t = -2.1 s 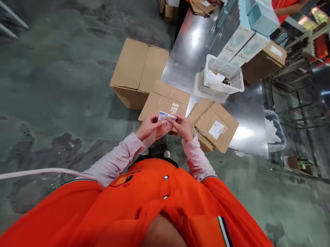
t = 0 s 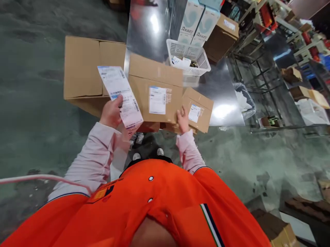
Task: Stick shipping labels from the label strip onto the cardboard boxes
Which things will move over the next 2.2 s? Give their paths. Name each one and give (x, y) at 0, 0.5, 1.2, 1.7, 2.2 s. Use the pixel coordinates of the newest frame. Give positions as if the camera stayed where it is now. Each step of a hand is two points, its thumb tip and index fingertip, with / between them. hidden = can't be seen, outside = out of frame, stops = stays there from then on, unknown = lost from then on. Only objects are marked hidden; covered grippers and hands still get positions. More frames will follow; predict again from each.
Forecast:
strip of shipping labels: (122, 98) (150, 127) (134, 133) (116, 114) (132, 98)
flattened cardboard box: (156, 91) (191, 110) stops
flattened cardboard box: hidden (135, 106) (135, 106) (141, 105) (178, 95)
white shipping label: hidden hidden (137, 113) (137, 110) (177, 102)
left hand: (122, 97)/(126, 98) (151, 127)/(149, 122) (137, 137)/(138, 135) (116, 115)/(117, 117) (132, 101)/(133, 103)
right hand: (178, 110)/(181, 106) (146, 126)/(146, 123) (137, 101)/(140, 97) (149, 124)/(150, 119) (193, 111)/(197, 108)

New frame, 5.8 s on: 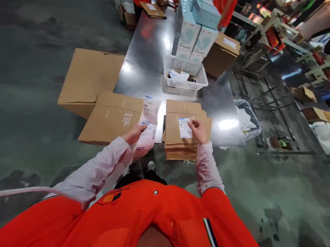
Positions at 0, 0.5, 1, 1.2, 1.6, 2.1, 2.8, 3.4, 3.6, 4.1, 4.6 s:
strip of shipping labels: (147, 127) (110, 158) (100, 155) (99, 153) (88, 155) (90, 120) (99, 154) (103, 156) (95, 166) (97, 150) (99, 129)
flattened cardboard box: (113, 119) (113, 119) (113, 119) (113, 119) (113, 119) (125, 113) (180, 125) (180, 125) (180, 125) (180, 125) hidden
flattened cardboard box: hidden hidden hidden hidden hidden hidden (123, 119) (123, 119) (123, 119) (124, 120) (177, 126)
white shipping label: hidden hidden hidden (113, 127) (115, 121) (122, 121) (179, 128) (179, 128) (179, 128) (179, 128) hidden
white shipping label: hidden hidden hidden hidden hidden hidden hidden (118, 125) (114, 130) (116, 126) (174, 131)
left hand: (152, 124)/(150, 126) (105, 151)/(108, 148) (103, 146)/(104, 145) (103, 150)/(109, 145) (83, 166)/(90, 165) (90, 115)/(94, 115) (93, 144)/(102, 141) (104, 158)/(112, 153) (89, 176)/(99, 170) unknown
right hand: (185, 125)/(187, 124) (106, 156)/(113, 149) (102, 134)/(106, 134) (113, 119)/(117, 118) (103, 144)/(101, 133) (138, 129)/(144, 124) (92, 151)/(103, 143) (118, 116)/(122, 111) (108, 130)/(111, 118) (134, 135)/(143, 130) (165, 134)/(174, 127)

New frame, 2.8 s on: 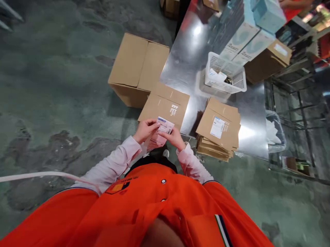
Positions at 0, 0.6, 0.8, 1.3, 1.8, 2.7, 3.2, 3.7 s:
strip of shipping labels: (160, 134) (152, 135) (147, 142) (156, 130) (167, 114) (152, 137) (140, 128) (144, 107)
flattened cardboard box: (165, 107) (165, 107) (165, 107) (165, 109) (217, 124) stops
flattened cardboard box: hidden hidden hidden hidden (157, 106) (157, 106) (157, 106) (171, 103)
white shipping label: hidden (161, 112) (158, 116) (160, 113) (215, 129) stops
white shipping label: hidden hidden hidden hidden hidden (160, 118) (160, 115) (166, 113)
left hand: (163, 125)/(160, 124) (156, 138)/(157, 135) (146, 149)/(147, 146) unknown
right hand: (158, 130)/(160, 126) (164, 104)/(167, 100) (155, 115)/(157, 105) (175, 124)/(181, 121) (210, 129)/(215, 125) (162, 111)/(163, 110) (150, 138)/(148, 127) (182, 122)/(187, 118)

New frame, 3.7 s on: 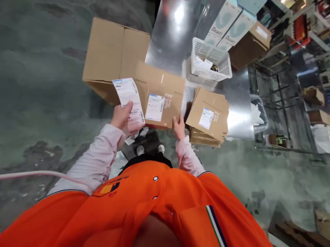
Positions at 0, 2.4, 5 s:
flattened cardboard box: (159, 97) (220, 116) hidden
flattened cardboard box: hidden (185, 93) (211, 116)
white shipping label: (155, 108) (214, 122) hidden
right hand: (173, 116)/(177, 111) (204, 114)/(205, 110) (171, 116)/(174, 111)

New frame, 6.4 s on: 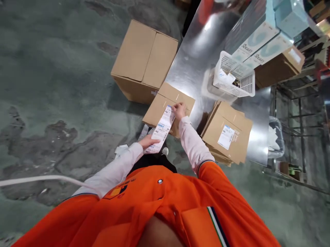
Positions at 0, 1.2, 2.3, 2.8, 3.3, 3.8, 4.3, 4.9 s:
strip of shipping labels: (158, 136) (171, 108) (160, 127) (153, 143) (157, 105) (168, 108) (168, 137) (159, 130)
flattened cardboard box: (169, 110) (239, 126) (232, 139) (232, 139) (232, 139) hidden hidden hidden
flattened cardboard box: hidden (172, 111) (172, 111) (172, 111) (172, 111) (240, 128) (237, 140) (237, 140)
white shipping label: (168, 115) (234, 133) (232, 144) (232, 144) (232, 144) hidden hidden hidden
white shipping label: hidden hidden (163, 122) (165, 117) (167, 114) (238, 135) (236, 145) (236, 145)
left hand: (162, 142)/(162, 138) (175, 112)/(170, 110) (165, 131)/(163, 127) (152, 149)/(150, 146) (157, 106)/(157, 106) (170, 113)/(166, 106) (171, 130)/(167, 127) (165, 132)/(162, 128)
right hand: (173, 108)/(173, 109) (254, 142)/(257, 134) (166, 118)/(169, 118) (163, 111)/(167, 102) (181, 126)/(184, 123) (266, 149)/(267, 144) (166, 137)/(168, 131) (168, 112)/(170, 112)

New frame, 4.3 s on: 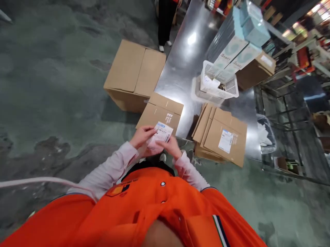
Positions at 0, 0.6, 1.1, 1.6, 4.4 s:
strip of shipping labels: (159, 138) (152, 133) (142, 135) hidden (161, 106)
white shipping label: hidden (155, 123) (160, 118) (158, 116) hidden
left hand: (160, 130)/(158, 130) (157, 135)/(155, 132) (142, 143)/(143, 142) unknown
right hand: (157, 138)/(159, 133) (159, 116)/(161, 116) (150, 130)/(150, 121) (173, 126)/(178, 123) unknown

